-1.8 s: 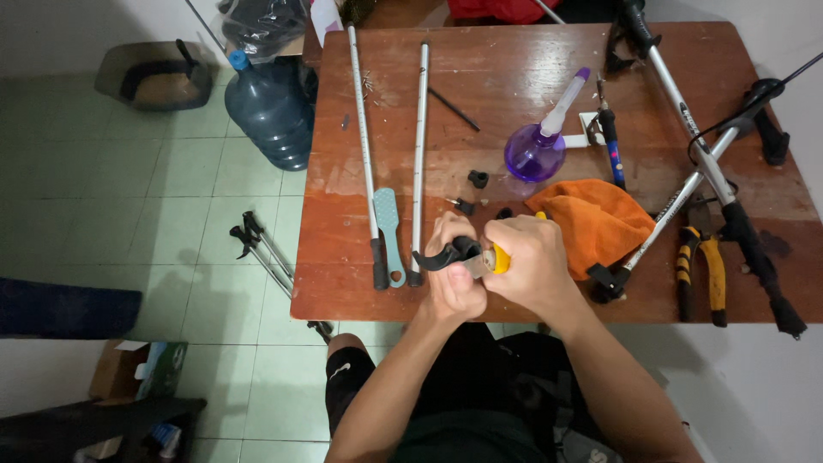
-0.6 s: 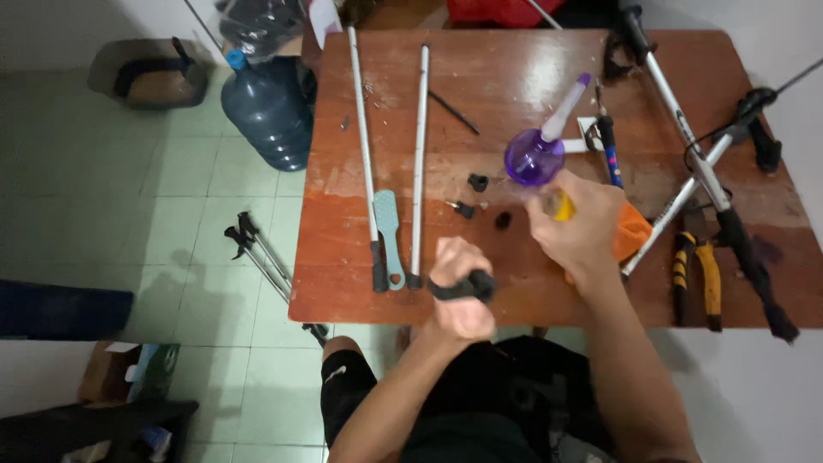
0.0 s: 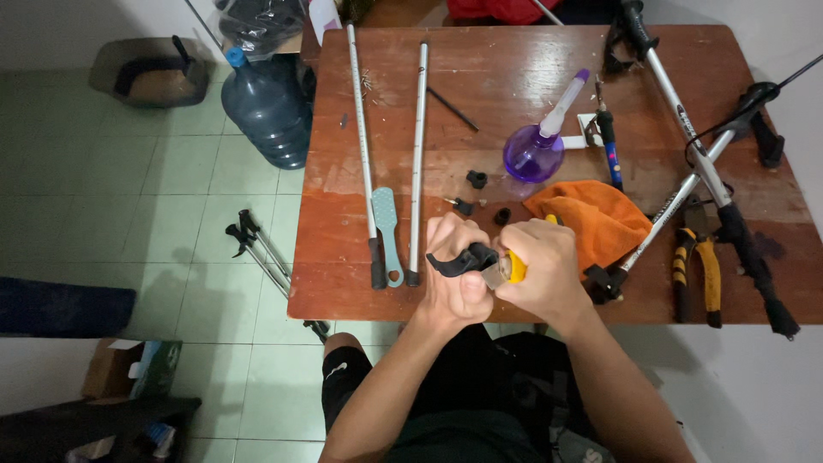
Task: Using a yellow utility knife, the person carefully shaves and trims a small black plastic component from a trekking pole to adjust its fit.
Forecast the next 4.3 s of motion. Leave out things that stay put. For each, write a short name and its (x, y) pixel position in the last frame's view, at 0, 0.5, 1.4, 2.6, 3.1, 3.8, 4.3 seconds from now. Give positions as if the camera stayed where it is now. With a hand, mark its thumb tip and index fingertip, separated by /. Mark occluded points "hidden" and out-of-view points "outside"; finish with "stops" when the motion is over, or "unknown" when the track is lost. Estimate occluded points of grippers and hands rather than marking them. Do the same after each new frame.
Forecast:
yellow utility knife: (513, 266) (511, 265) (521, 265) (506, 269) (538, 251) (525, 256) (519, 253)
black plastic lever clamp: (471, 258) (468, 260) (463, 248) (466, 249) (464, 243) (467, 230) (463, 229)
left hand: (466, 283)/(485, 257) (467, 283)/(486, 257) (444, 247)/(486, 261) (454, 239)/(490, 258) (445, 235)/(479, 261) (432, 226)/(472, 250) (440, 224)/(487, 246)
right hand: (500, 268)/(507, 261) (492, 248)/(502, 258) (499, 271)/(512, 263) (486, 260)/(502, 256) (503, 242)/(523, 250) (473, 255)/(478, 235) (465, 254)/(468, 231)

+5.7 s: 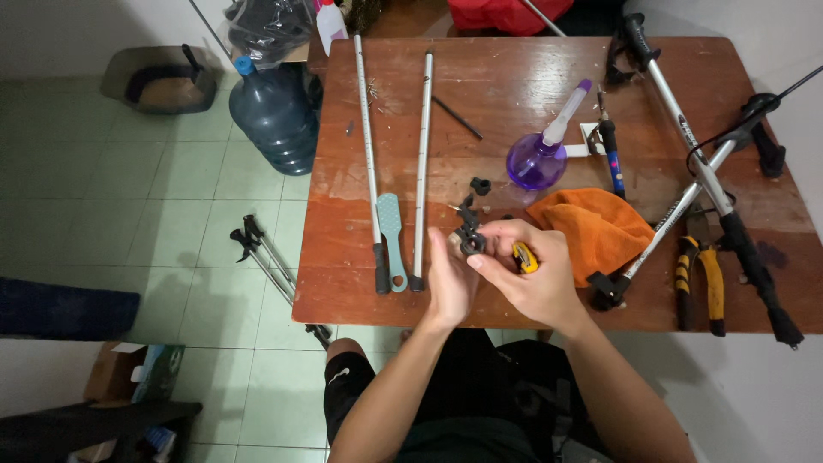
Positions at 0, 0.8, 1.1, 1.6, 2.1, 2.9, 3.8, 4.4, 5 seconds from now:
yellow utility knife: (525, 257) (519, 258) (502, 266) stops
left hand: (439, 222)/(498, 230) (442, 237)/(484, 242) (447, 262)/(492, 254) (447, 266)/(481, 256) (451, 268)/(484, 257) (469, 272)/(499, 255) (450, 271)/(494, 256) (439, 258)/(494, 249) (463, 265)/(495, 265)
right hand: (475, 253)/(478, 235) (475, 255)/(477, 234) (476, 263)/(482, 254) (476, 263)/(487, 239) (507, 272)/(484, 233) (500, 271)/(480, 247) (496, 275)/(475, 245) (494, 271)/(472, 241) (501, 274)/(485, 254)

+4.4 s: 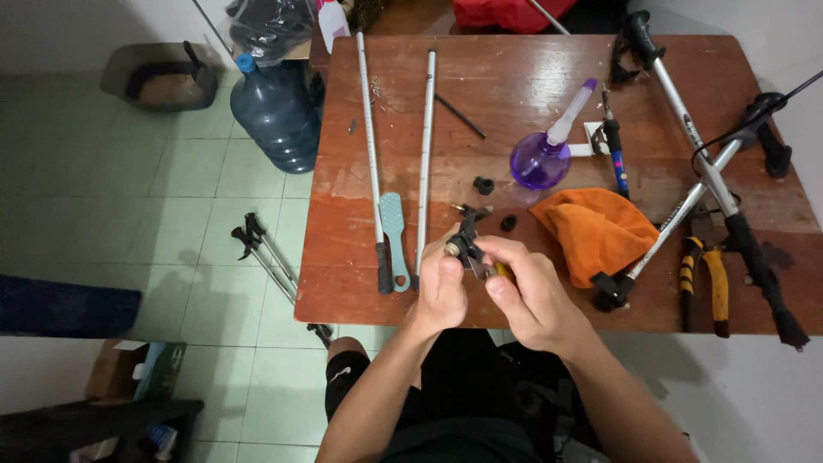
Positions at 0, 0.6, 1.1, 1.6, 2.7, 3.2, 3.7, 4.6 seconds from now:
black plastic lever clamp: (464, 240) (475, 247) (483, 245) (476, 244) (478, 239) (476, 239) (473, 242) (470, 235)
left hand: (441, 259)/(496, 250) (465, 266)/(497, 266) (464, 251)/(488, 283) (464, 258)/(491, 276) (461, 246)/(480, 275) (473, 259)/(497, 271) (458, 246)/(471, 283) (465, 252)/(478, 274)
right hand: (497, 272)/(474, 242) (503, 275)/(487, 255) (508, 277)/(498, 245) (506, 270)/(490, 246) (501, 266)/(492, 243) (502, 266)/(488, 249) (497, 270)/(489, 234) (497, 266)/(484, 236)

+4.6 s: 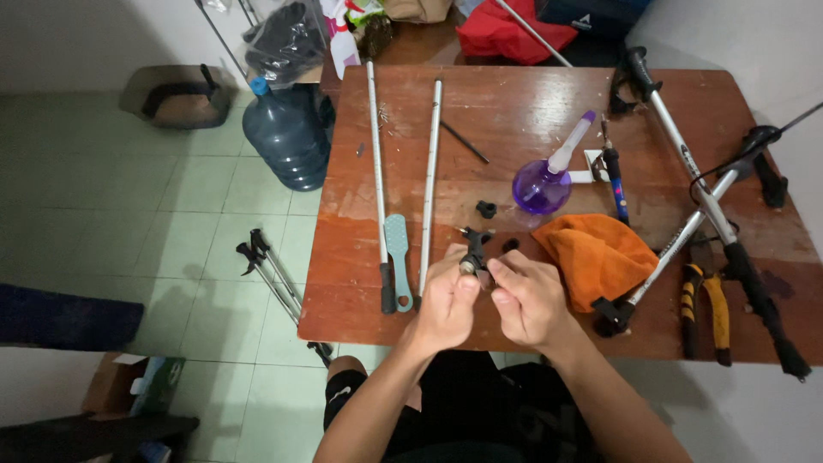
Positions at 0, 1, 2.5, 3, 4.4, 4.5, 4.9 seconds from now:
yellow utility knife: (495, 286) (518, 292) (519, 293) (514, 295) (519, 302) stops
black plastic lever clamp: (473, 258) (482, 267) (485, 272) stops
left hand: (467, 275)/(480, 297) (475, 271)/(496, 300) (472, 269)/(482, 303) (487, 278)/(493, 317) (466, 268)/(464, 314) (466, 267)/(464, 311) (466, 270)/(469, 308)
right hand: (499, 290)/(487, 260) (516, 296)/(500, 265) (518, 300)/(500, 254) (512, 302)/(487, 261) (517, 305)/(493, 269) (516, 306)/(490, 272) (520, 309)/(497, 277)

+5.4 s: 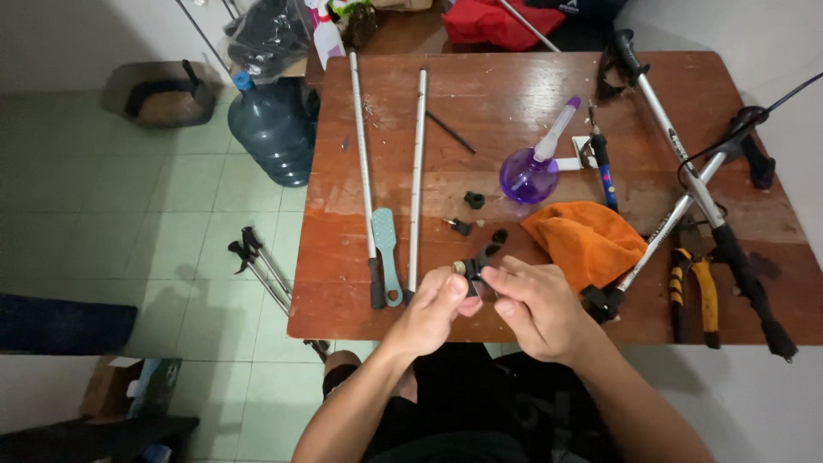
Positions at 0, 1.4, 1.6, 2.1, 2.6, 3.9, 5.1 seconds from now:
yellow utility knife: (494, 295) (513, 308) (513, 302) (522, 311) (522, 310) (514, 297) (515, 291)
black plastic lever clamp: (476, 268) (483, 284) (484, 279) (486, 293) (491, 286) (484, 281) (466, 269)
left hand: (464, 276)/(468, 307) (483, 293)/(488, 323) (484, 292)/(476, 326) (480, 282)/(472, 324) (487, 295)/(474, 337) (483, 299)/(468, 339) (453, 280)/(470, 301)
right hand: (508, 300)/(482, 271) (510, 311)/(484, 278) (509, 306)/(486, 280) (519, 319)/(491, 283) (518, 314)/(489, 283) (518, 306)/(500, 269) (515, 295)/(487, 261)

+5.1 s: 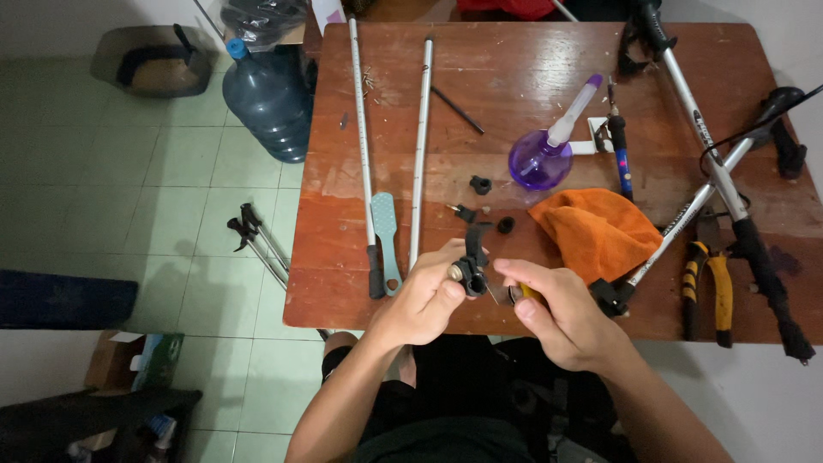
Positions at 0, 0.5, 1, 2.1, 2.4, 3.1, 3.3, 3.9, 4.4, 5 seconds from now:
yellow utility knife: (523, 293) (521, 292) (515, 301) (514, 298) (511, 294) (505, 301) (490, 301) (502, 288) (491, 300) (503, 295)
left hand: (457, 282)/(474, 301) (463, 284)/(467, 303) (468, 297)/(453, 316) (448, 285)/(499, 298) (440, 278)/(490, 290) (437, 282)/(497, 283) (438, 277)/(495, 295) (434, 250)/(481, 288) (440, 270)/(490, 299) (432, 243)/(465, 284)
right hand: (522, 297)/(494, 260) (519, 296)/(489, 267) (504, 304)/(480, 275) (505, 308)/(487, 259) (497, 305)/(483, 253) (498, 307)/(480, 267) (493, 309)/(474, 273) (498, 298)/(476, 247) (493, 305)/(464, 260) (500, 307)/(482, 256)

